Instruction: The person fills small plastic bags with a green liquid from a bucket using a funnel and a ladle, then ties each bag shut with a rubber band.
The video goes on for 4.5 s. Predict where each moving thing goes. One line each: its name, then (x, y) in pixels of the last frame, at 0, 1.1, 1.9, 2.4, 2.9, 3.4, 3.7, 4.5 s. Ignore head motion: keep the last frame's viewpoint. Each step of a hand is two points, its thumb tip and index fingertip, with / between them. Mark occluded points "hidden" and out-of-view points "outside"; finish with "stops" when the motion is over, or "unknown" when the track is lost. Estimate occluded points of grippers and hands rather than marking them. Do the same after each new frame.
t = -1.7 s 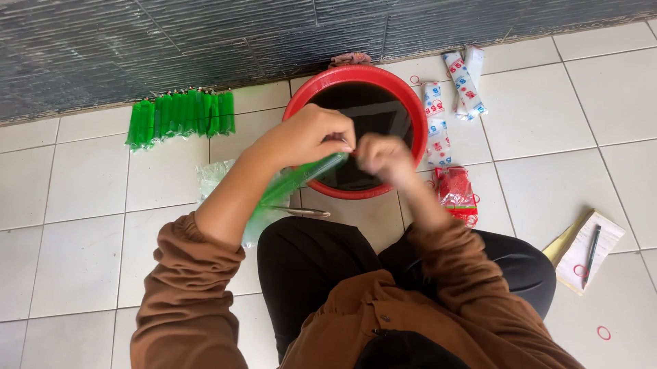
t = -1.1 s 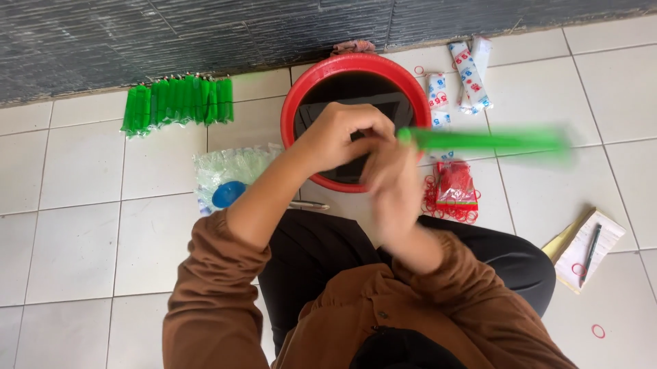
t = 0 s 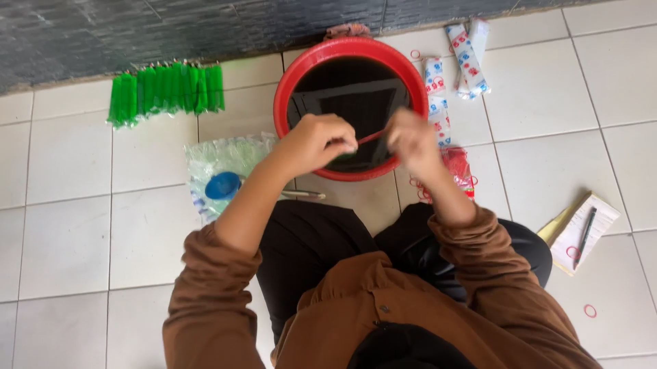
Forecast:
plastic tube bag of green liquid: (340, 157) (387, 170) (360, 228) (325, 233) (297, 229) (299, 228) (304, 226) (315, 227)
red rubber band: (371, 136) (385, 174) hidden hidden hidden hidden hidden (322, 204)
left hand: (359, 151)/(354, 154) (382, 176)/(381, 172) (353, 188)/(361, 195) (310, 209)/(307, 218) (289, 223)/(284, 231) (278, 221)/(266, 223) (302, 204)/(286, 217) (309, 206)/(321, 193)
right hand: (390, 149)/(382, 158) (390, 165)/(418, 134) (359, 203)/(352, 169) (317, 221)/(311, 201) (297, 224)/(300, 207) (297, 215)/(291, 218) (307, 209)/(301, 214) (318, 203)/(316, 203)

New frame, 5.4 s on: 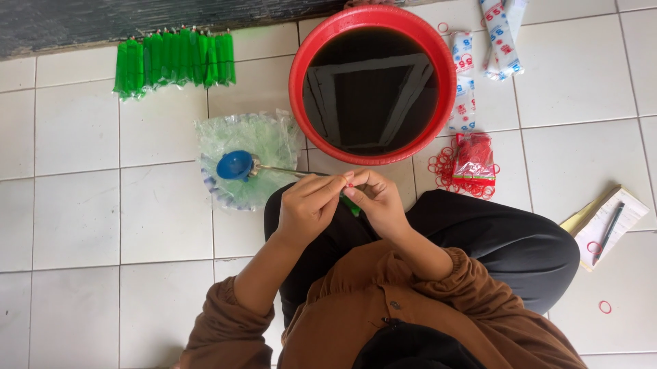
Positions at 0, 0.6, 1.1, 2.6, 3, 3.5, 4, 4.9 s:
plastic tube bag of green liquid: (351, 205) (367, 209) hidden (356, 189) (369, 176) (378, 189) (372, 180) (394, 197)
red rubber band: (348, 186) (361, 188) hidden (369, 175) hidden hidden hidden (408, 178)
left hand: (337, 182)/(350, 173) (363, 188)/(368, 179) (363, 186)/(369, 175) (359, 171)/(359, 180) (360, 163)/(367, 169) (366, 175)/(369, 157) (364, 173)/(372, 167) (390, 186)/(380, 164)
right hand: (345, 188)/(346, 186) (360, 188)/(363, 190) (367, 185)/(358, 183) (373, 174)/(370, 174) (381, 180)/(377, 176) (377, 174)/(373, 175) (383, 185)/(386, 185) (392, 187)/(437, 130)

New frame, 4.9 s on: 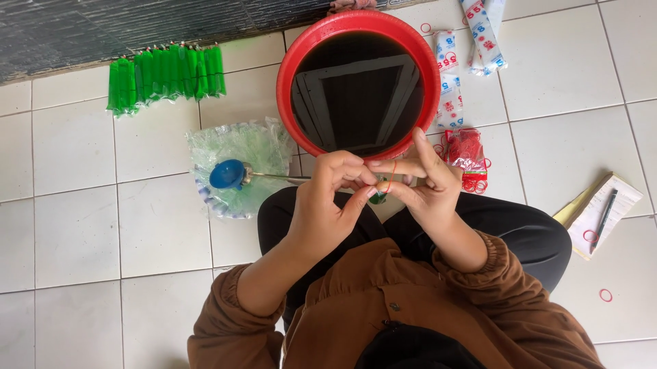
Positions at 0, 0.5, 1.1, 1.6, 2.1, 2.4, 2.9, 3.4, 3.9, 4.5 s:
plastic tube bag of green liquid: (378, 196) hidden hidden (311, 194) (320, 193) (324, 197) (330, 207) (337, 216) (354, 220) (354, 225)
red rubber band: (391, 176) hidden hidden (314, 193) (322, 194) (327, 194) (335, 196) (344, 197) (348, 199) (352, 203)
left hand: (374, 185)/(362, 164) (335, 189)/(354, 191) (307, 198)/(309, 197) (301, 193)/(304, 196) (308, 209)/(306, 202) (318, 203)/(306, 167) (339, 201)/(327, 176) (345, 199)/(336, 193) (342, 198)/(339, 187) (341, 208)/(346, 211)
right hand: (377, 186)/(415, 127) (331, 199)/(336, 131) (306, 211)/(298, 184) (314, 197)/(319, 191) (323, 191)/(335, 191) (328, 200)/(344, 205) (330, 203)/(346, 204) (344, 210)/(336, 193) (352, 200)/(348, 201) (361, 198)/(357, 203)

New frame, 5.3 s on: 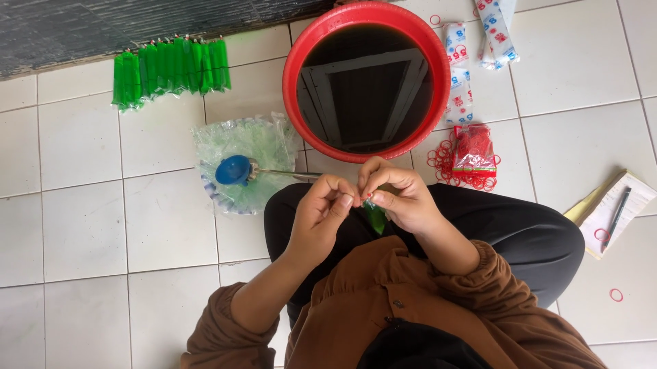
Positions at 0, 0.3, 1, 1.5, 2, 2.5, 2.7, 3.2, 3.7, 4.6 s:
plastic tube bag of green liquid: (374, 216) (381, 196) (380, 186) (372, 201) (370, 203) (365, 205) (360, 209) (340, 200) (287, 182) (233, 73)
red rubber band: (356, 201) (354, 202) (361, 193) (366, 186) hidden hidden hidden (335, 198) (280, 146) hidden
left hand: (349, 194)/(353, 195) (349, 190)/(353, 191) (355, 184)/(353, 190) (365, 192)/(366, 179) (366, 195)/(359, 183) (359, 207)/(345, 201) (354, 212)/(343, 207) (335, 198)/(328, 204) (272, 188)/(250, 160) (239, 91)/(232, 75)
right hand: (368, 198)/(365, 201) (359, 202)/(358, 200) (352, 185)/(355, 183) (366, 188)/(374, 188) (364, 190)/(364, 189) (350, 219)/(347, 199) (340, 219)/(348, 205) (331, 213)/(336, 173) (284, 202)/(274, 176) (278, 117)/(272, 104)

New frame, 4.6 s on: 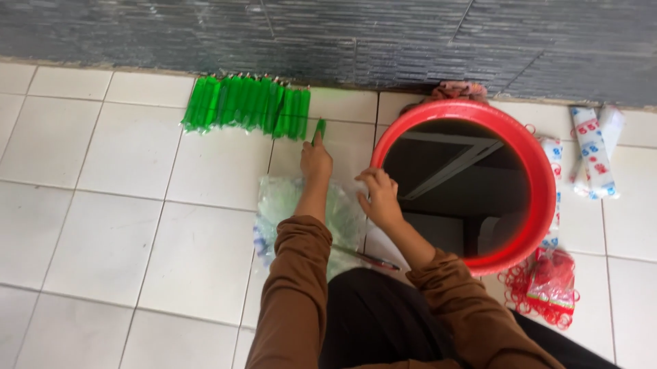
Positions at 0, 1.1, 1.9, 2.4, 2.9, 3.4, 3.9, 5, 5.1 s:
plastic tube bag of green liquid: (319, 131) (323, 114) stops
blue plastic funnel: (300, 240) (300, 240) (300, 240) (300, 240) (300, 240) (277, 239) (258, 255) (430, 212) (456, 214)
metal ladle: (344, 250) (344, 250) (344, 250) (344, 250) (335, 239) (334, 238) (326, 225) (479, 210) (498, 226)
empty clear plastic bag: hidden hidden hidden hidden hidden hidden (319, 230) (450, 247) (476, 253)
left hand: (320, 150)/(317, 132) (348, 156)/(341, 134) (509, 336)/(509, 306) (458, 296)/(456, 274) (297, 267)/(282, 258) (290, 249)/(283, 248) (281, 261)/(275, 259) (428, 229)/(423, 215) (456, 235)/(451, 223)
right hand: (360, 193)/(358, 180) (353, 196)/(353, 181) (517, 313)/(519, 298) (460, 296)/(456, 279) (337, 248)/(329, 236) (346, 245)/(343, 239) (330, 238)/(332, 231) (459, 224)/(459, 221) (477, 242)/(476, 238)

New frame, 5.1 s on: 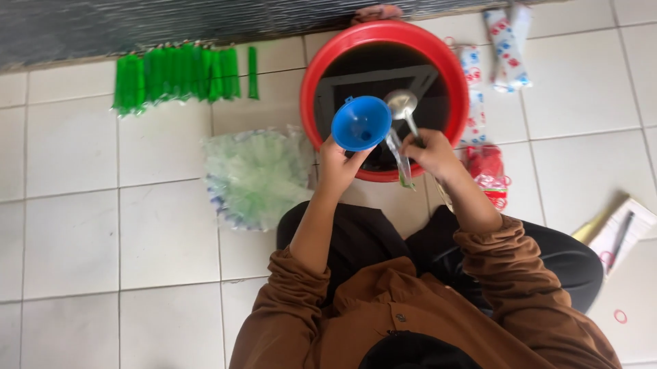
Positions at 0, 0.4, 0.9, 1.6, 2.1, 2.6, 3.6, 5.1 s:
blue plastic funnel: (361, 123) (416, 140) (432, 111) (432, 100) (428, 107) (428, 106) (436, 107) (425, 109)
metal ladle: (415, 132) (446, 134) (470, 93) (471, 82) (467, 85) (466, 85) (475, 88) (456, 89)
empty clear plastic bag: (400, 161) (404, 179) (404, 166) (397, 158) (398, 162) (404, 149) (399, 157) (408, 146)
left hand: (370, 144)/(363, 134) (413, 161)/(408, 156) (412, 152)/(392, 119) (409, 145)/(398, 102) (417, 151)/(400, 104) (413, 154)/(405, 109) (413, 148)/(396, 115) (416, 144)/(395, 101)
right hand: (399, 151)/(399, 148) (440, 134)/(431, 130) (449, 109)/(447, 104) (453, 99)/(449, 91) (450, 102)/(452, 102) (452, 99)/(449, 100) (461, 99)/(456, 96) (450, 100)/(445, 94)

